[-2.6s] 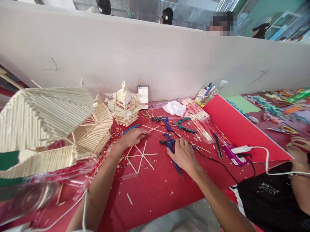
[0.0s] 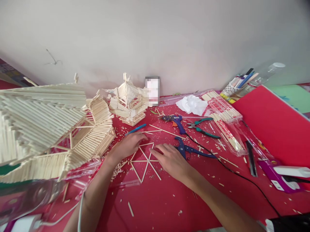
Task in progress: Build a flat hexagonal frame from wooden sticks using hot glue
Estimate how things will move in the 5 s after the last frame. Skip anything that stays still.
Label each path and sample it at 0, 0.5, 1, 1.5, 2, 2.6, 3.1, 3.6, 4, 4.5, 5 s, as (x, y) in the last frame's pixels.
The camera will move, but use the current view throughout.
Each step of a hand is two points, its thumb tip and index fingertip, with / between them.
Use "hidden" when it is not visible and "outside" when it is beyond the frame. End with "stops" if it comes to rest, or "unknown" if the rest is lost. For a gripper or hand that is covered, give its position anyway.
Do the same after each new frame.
blue hot glue gun: (176, 120) (176, 120) (176, 120) (176, 120) (176, 120) (176, 120) (176, 120) (176, 120) (176, 119) (183, 125) (176, 143)
short wooden stick: (146, 144) (149, 144) (149, 144) (150, 145) stops
left hand: (138, 142)/(148, 141) (147, 144)/(153, 144) (147, 145)/(152, 145) (148, 145)/(152, 146) (148, 145)/(152, 146) (150, 149)/(152, 146) (151, 149)/(153, 144) (153, 151)/(153, 144) stops
right hand: (160, 155)/(151, 150) (159, 155)/(152, 152) (160, 156)/(152, 153) (155, 157)/(153, 154) (154, 161)/(153, 158) (154, 160)/(152, 155) (154, 160)/(155, 161) (177, 129)/(178, 131) (177, 124)/(182, 124) (184, 132)/(183, 124) (172, 146)/(177, 148)

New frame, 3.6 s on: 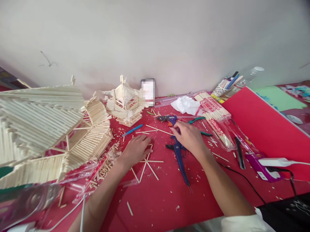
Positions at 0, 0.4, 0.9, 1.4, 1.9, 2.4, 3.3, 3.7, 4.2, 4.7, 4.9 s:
blue hot glue gun: (170, 119) (171, 119) (178, 125) (172, 141) (171, 143) (170, 144) (171, 142) (171, 143) (173, 142) (171, 137) (171, 138)
left hand: (151, 151)/(150, 144) (150, 150)/(149, 144) (151, 150)/(149, 144) (151, 149)/(149, 145) (147, 144)/(149, 145) (148, 147)/(150, 144) (152, 149)/(151, 144) stops
right hand: (173, 128)/(174, 130) (172, 124)/(177, 124) (179, 131)/(178, 124) (168, 145)/(173, 146) (166, 145)/(174, 148) (165, 146)/(173, 148) (166, 145)/(174, 147) (167, 146)/(174, 148) (169, 145)/(173, 145) (175, 141)/(171, 137) (175, 142)/(170, 139)

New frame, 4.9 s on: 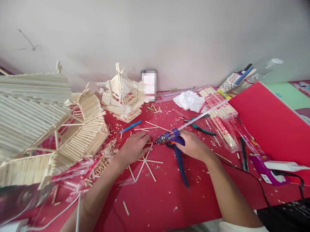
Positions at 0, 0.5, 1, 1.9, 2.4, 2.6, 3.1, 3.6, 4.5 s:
blue hot glue gun: (171, 136) (172, 133) (175, 132) (175, 121) stops
left hand: (151, 149)/(149, 143) (150, 148)/(149, 143) (151, 148)/(149, 143) (142, 142)/(145, 141) (143, 141)/(146, 143) (142, 140)/(144, 142) (148, 145)/(147, 140) (146, 146)/(145, 141) (142, 141)/(144, 143)
right hand: (176, 141)/(170, 137) (176, 139)/(171, 135) (177, 138)/(177, 138) (155, 160)/(156, 158) (155, 159)/(155, 161) (155, 156)/(156, 160) (155, 156)/(155, 159) (154, 157)/(155, 159) (153, 157)/(147, 154)

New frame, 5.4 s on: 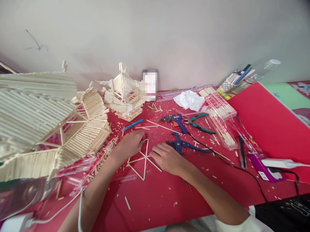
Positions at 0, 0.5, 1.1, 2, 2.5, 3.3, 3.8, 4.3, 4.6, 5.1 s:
short wooden stick: (145, 140) (145, 140) (143, 141) (143, 141) (143, 141) (143, 141) (142, 141) (142, 141) (142, 142) (140, 144)
right hand: (154, 155)/(151, 157) (154, 155)/(152, 156) (154, 155)/(153, 156) (149, 159)/(144, 154) (147, 161)/(145, 154) (147, 160)/(144, 154) (148, 159)/(143, 154) (148, 160)/(143, 155) (148, 161)/(142, 157) (147, 162)/(143, 157)

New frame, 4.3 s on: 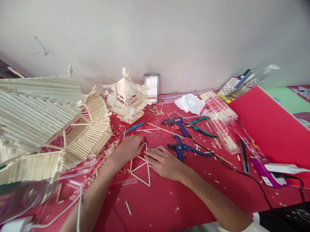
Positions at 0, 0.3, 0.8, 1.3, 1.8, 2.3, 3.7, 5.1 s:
blue hot glue gun: (177, 122) (177, 122) (177, 122) (177, 122) (177, 122) (177, 122) (174, 139) (150, 154)
short wooden stick: (143, 144) (143, 145) (142, 147) (139, 149) stops
left hand: (141, 144)/(142, 146) (141, 144)/(141, 147) (139, 143)/(140, 146) (132, 140)/(136, 143) (125, 142)/(130, 145) unknown
right hand: (149, 163)/(144, 158) (149, 164)/(143, 160) (148, 166)/(144, 160) (149, 165)/(147, 160) (148, 167)/(146, 161) (147, 168)/(145, 161) (171, 144)/(170, 137) (147, 156)/(153, 158)

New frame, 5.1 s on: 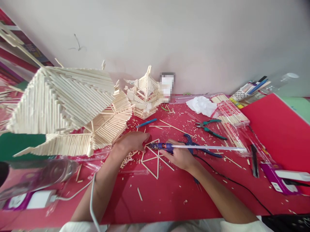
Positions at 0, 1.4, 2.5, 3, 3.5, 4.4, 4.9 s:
blue hot glue gun: (164, 147) (190, 125) (188, 125) stops
thin wooden stick: (162, 126) (162, 126) (162, 126) (162, 126) (162, 126) (161, 135) (165, 140)
left hand: (143, 152)/(145, 144) (142, 152)/(145, 144) (155, 139)/(154, 141) (154, 139)/(152, 141) (151, 129)/(152, 128) (153, 131)/(153, 134) (155, 135)/(157, 135)
right hand: (160, 149)/(165, 152) (188, 134)/(190, 134) (159, 164)/(154, 156) (160, 159)/(155, 154) (162, 158)/(157, 155) (173, 140)/(169, 138) (171, 143)/(169, 146)

